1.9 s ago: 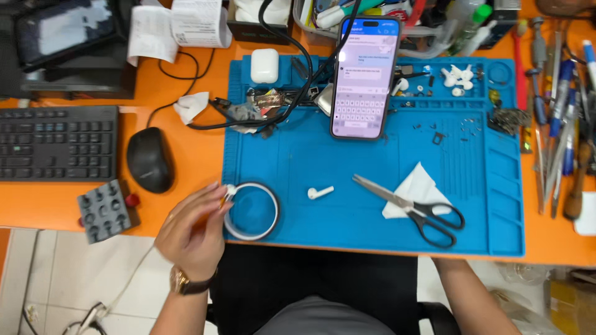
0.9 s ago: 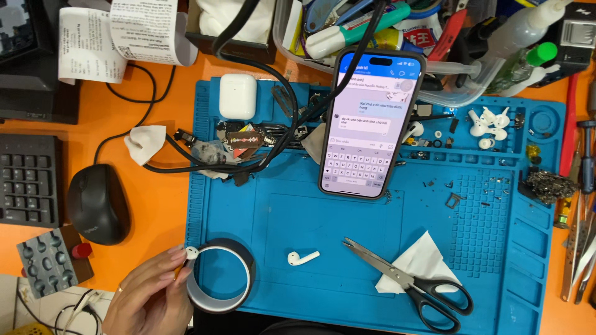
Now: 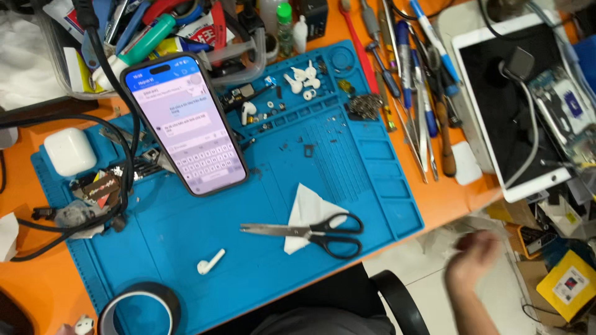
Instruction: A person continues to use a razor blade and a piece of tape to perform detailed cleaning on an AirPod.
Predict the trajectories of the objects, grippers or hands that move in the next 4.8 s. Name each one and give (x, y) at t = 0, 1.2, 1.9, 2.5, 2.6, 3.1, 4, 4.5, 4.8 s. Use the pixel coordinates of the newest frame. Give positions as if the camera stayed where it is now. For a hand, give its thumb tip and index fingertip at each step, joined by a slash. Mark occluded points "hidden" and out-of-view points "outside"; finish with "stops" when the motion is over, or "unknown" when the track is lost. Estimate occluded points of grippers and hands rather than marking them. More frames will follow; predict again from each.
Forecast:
AirPod with amber-taped stem: (84, 326) outside outside outside outside outside outside outside outside
black-handled scissors: (304, 232) (304, 232) (304, 232) (304, 232) (304, 232) (304, 232) (309, 228) (312, 247) (316, 258)
left hand: (130, 281)/(123, 291) outside outside outside outside outside outside outside outside
right hand: (477, 241)/(474, 241) (467, 180)/(492, 153) (346, 262)/(340, 235) (346, 251)/(340, 241) (345, 248)/(339, 237) (340, 256)/(336, 245) (341, 253)/(335, 216) (346, 273)/(341, 241) (348, 290)/(341, 258)

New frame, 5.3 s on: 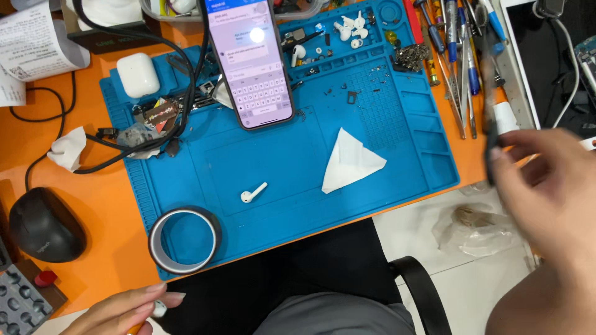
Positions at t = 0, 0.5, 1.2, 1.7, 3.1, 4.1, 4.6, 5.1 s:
AirPod with amber-taped stem: (149, 316) outside (144, 282) (96, 303) (258, 248) stops
black-handled scissors: (491, 116) (186, 187) (134, 192) stops
razor blade: (160, 112) (160, 112) (160, 112) (160, 112) (299, 251) (305, 267) stops
left hand: outside/(163, 294) outside (133, 298)/(168, 281) (85, 315)/(120, 301) (262, 256)/(255, 252) stops
right hand: (495, 159)/(496, 144) (206, 209)/(203, 177) (181, 91)/(167, 86) (152, 71)/(143, 66) (283, 245)/(286, 243) (297, 263)/(294, 254) (299, 268)/(296, 255) (299, 268)/(296, 256)

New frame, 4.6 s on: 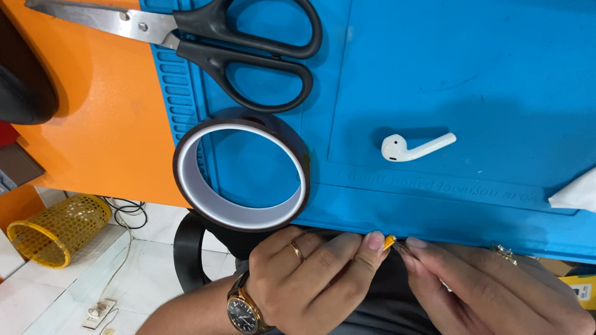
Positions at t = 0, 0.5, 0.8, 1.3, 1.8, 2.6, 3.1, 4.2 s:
left hand: (390, 257)/(379, 248) (390, 255)/(380, 249) (390, 254)/(380, 251) (390, 258)/(377, 252) (388, 258)/(378, 253) (391, 257)/(379, 246) (388, 254)/(373, 250) (373, 257)/(356, 247)
right hand: (410, 269)/(417, 253) (411, 268)/(417, 254) (410, 270)/(416, 254) (405, 269)/(415, 255) (409, 278)/(415, 252) (399, 268)/(410, 251) (396, 260)/(405, 247) (404, 261)/(408, 244)

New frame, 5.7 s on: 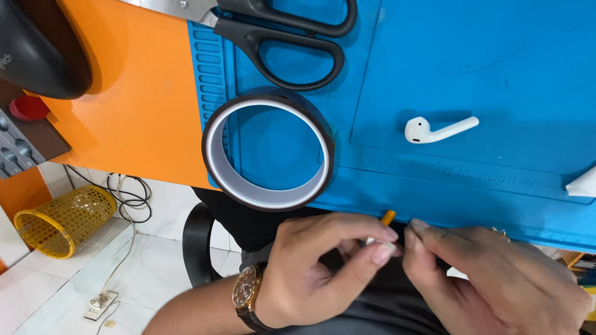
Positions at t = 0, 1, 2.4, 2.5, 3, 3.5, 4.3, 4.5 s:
AirPod with amber-taped stem: (382, 226) (366, 240) (381, 225) (381, 225) (384, 225) (388, 226) (383, 225) (383, 224)
left hand: (385, 251)/(388, 236) (384, 250)/(384, 228) (390, 251)/(375, 237) (390, 251)/(376, 237) (394, 251)/(374, 238) stops
right hand: (408, 242)/(421, 236) (412, 235)/(425, 234) (406, 241)/(420, 240) (407, 242)/(419, 240) (409, 234)/(418, 238) (402, 249)/(408, 242) (404, 240)/(413, 238) (407, 240)/(411, 238)

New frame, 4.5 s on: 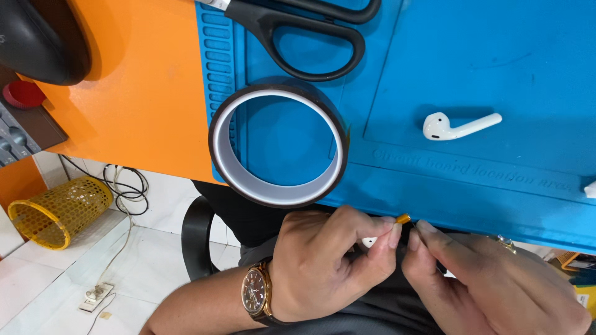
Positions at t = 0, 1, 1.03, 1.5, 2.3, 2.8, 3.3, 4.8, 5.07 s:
razor blade: (415, 226) (408, 228) (408, 228) (408, 229) (402, 231) (403, 231) (427, 228) (411, 228) (406, 229)
left hand: (396, 241)/(382, 237) (397, 241)/(382, 225) (396, 240)/(382, 225) (395, 242)/(382, 226) (393, 241)/(384, 230) (395, 236)/(385, 229) (390, 232)/(385, 219) (394, 231)/(386, 221) (396, 237)/(391, 222)
right hand: (417, 239)/(421, 237) (409, 240)/(421, 244) (410, 239)/(422, 245) (410, 236)/(420, 242) (393, 243)/(414, 236) (389, 248)/(414, 238) (432, 235)/(435, 235) (412, 242)/(421, 237) (403, 240)/(420, 235)

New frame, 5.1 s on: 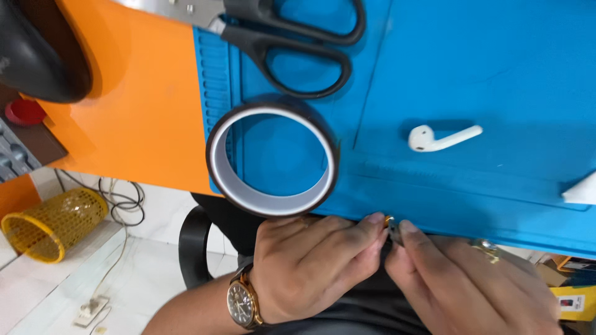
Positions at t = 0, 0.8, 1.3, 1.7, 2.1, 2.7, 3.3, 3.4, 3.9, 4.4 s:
AirPod with amber-taped stem: (387, 221) (384, 220) (379, 222) stops
left hand: (384, 241)/(379, 227) (388, 253)/(380, 224) (382, 254)/(371, 231) (377, 246)/(367, 229) (376, 243)/(368, 227) stops
right hand: (393, 244)/(408, 239) (396, 236)/(408, 248) (393, 235)/(410, 239) (397, 233)/(410, 239) (403, 234)/(414, 246) (401, 237)/(412, 245) stops

